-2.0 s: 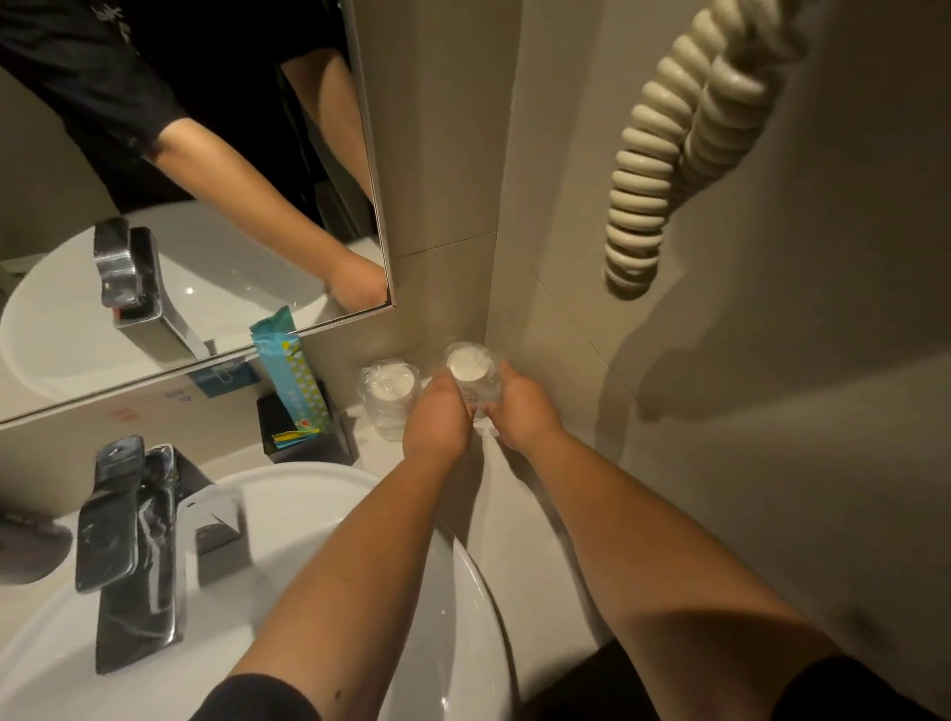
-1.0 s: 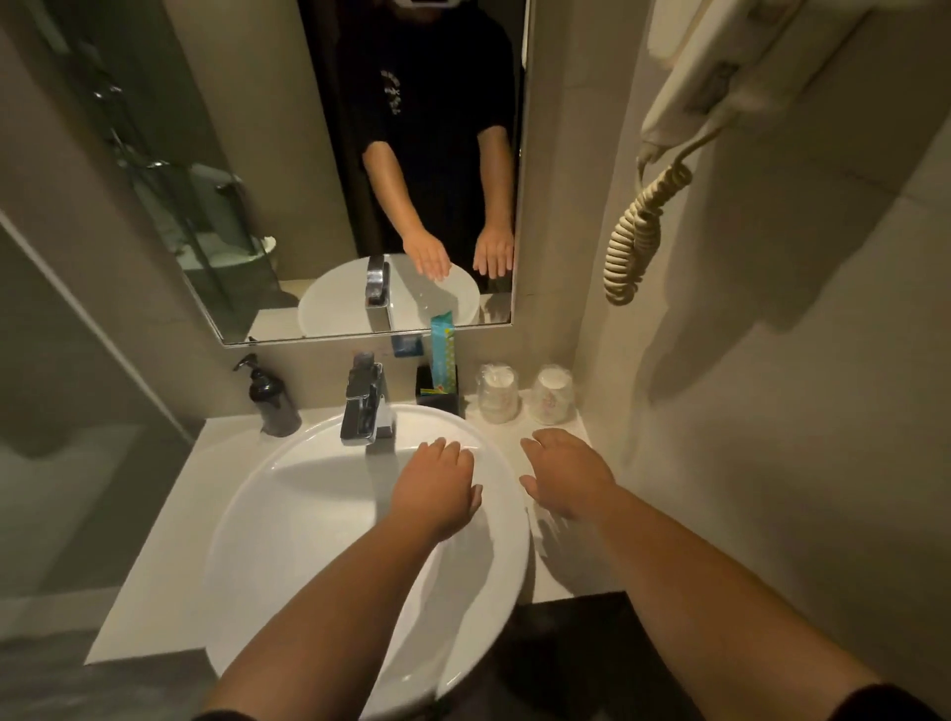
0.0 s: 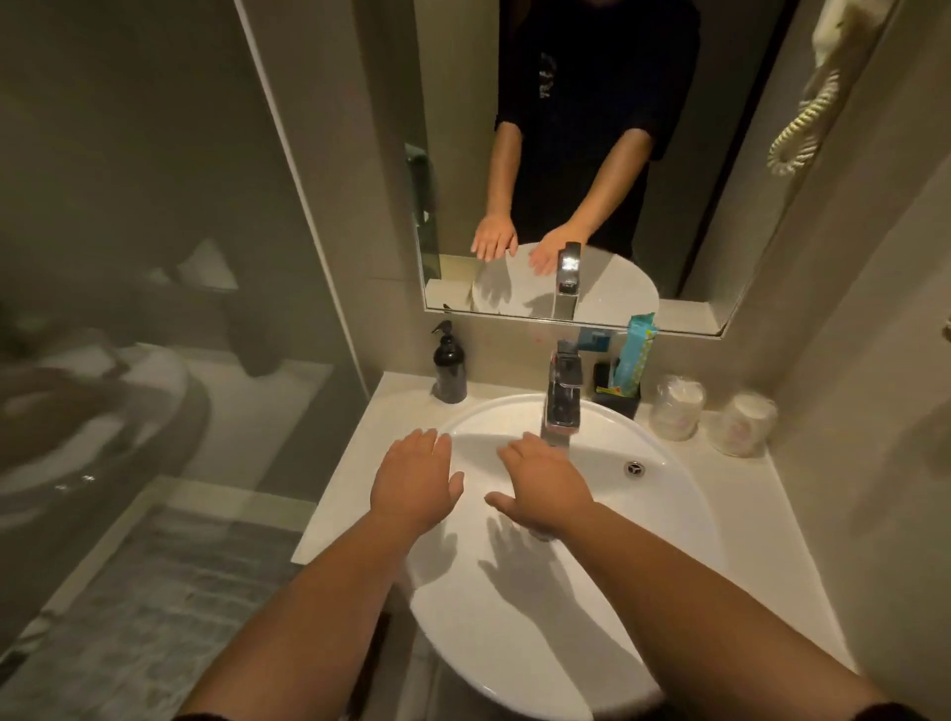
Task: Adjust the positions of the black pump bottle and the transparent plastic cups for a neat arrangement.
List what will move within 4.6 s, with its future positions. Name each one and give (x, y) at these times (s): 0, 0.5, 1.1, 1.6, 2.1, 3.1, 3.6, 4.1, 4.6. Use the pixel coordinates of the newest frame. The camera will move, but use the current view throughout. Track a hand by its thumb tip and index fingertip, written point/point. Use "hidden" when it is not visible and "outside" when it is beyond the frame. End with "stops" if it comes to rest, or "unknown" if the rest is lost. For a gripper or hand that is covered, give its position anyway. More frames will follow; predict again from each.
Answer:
black pump bottle: (449, 367) (449, 367) (449, 367) (452, 367) (455, 365) (471, 368) stops
left hand: (464, 468)/(447, 434) (399, 403)/(390, 390) (424, 367)/(421, 354) (436, 363)/(440, 346) (442, 364)/(442, 344) (459, 365)/(459, 350) (460, 365)/(458, 348) (439, 375)/(432, 356) (441, 445)/(431, 412)
right hand: (485, 492)/(499, 447) (428, 415)/(450, 394) (445, 375)/(462, 367) (449, 370)/(464, 361) (452, 372)/(472, 359) (471, 370)/(477, 361) (470, 370)/(479, 364) (466, 382)/(487, 372) (465, 459)/(486, 430)

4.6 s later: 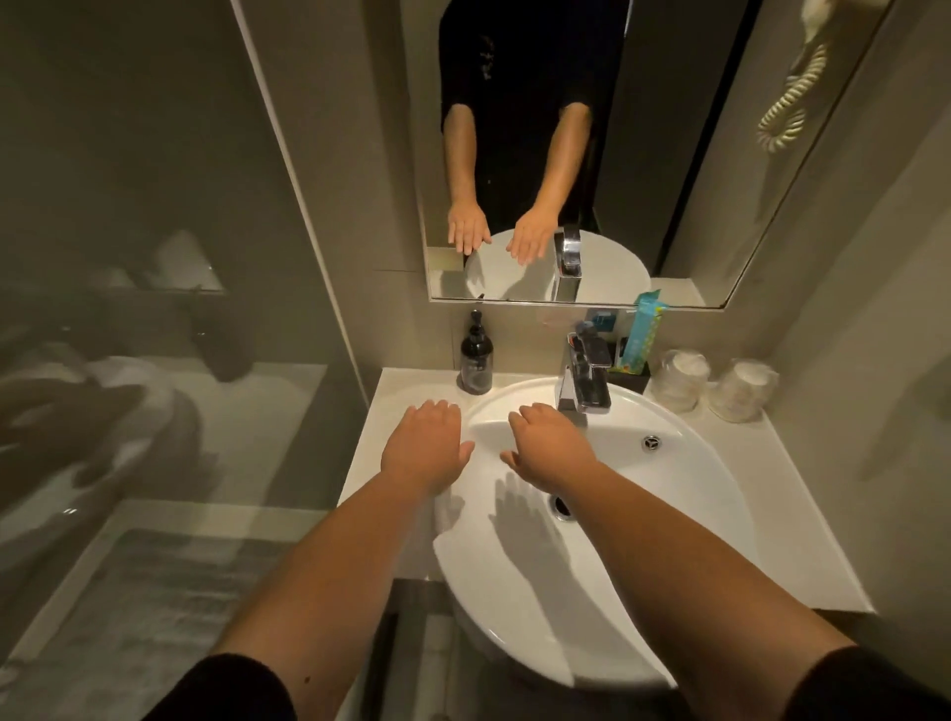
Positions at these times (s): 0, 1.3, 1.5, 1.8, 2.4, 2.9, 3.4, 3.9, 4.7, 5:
left hand: (472, 437)/(455, 404) (686, 441)/(671, 424) (665, 423)/(658, 401) (659, 427)/(648, 401) (657, 430)/(647, 404) (656, 430)/(646, 403) (657, 430)/(646, 404) (657, 431)/(644, 405) (656, 431)/(645, 406) (649, 432)/(637, 406)
right hand: (498, 448)/(513, 418) (727, 446)/(741, 430) (716, 406)/(726, 385) (701, 379)/(668, 348) (676, 381)/(660, 357) (754, 367)/(752, 348) (746, 388)/(740, 374) (743, 383)/(724, 367) (757, 377)/(744, 353) (702, 359)/(694, 350)

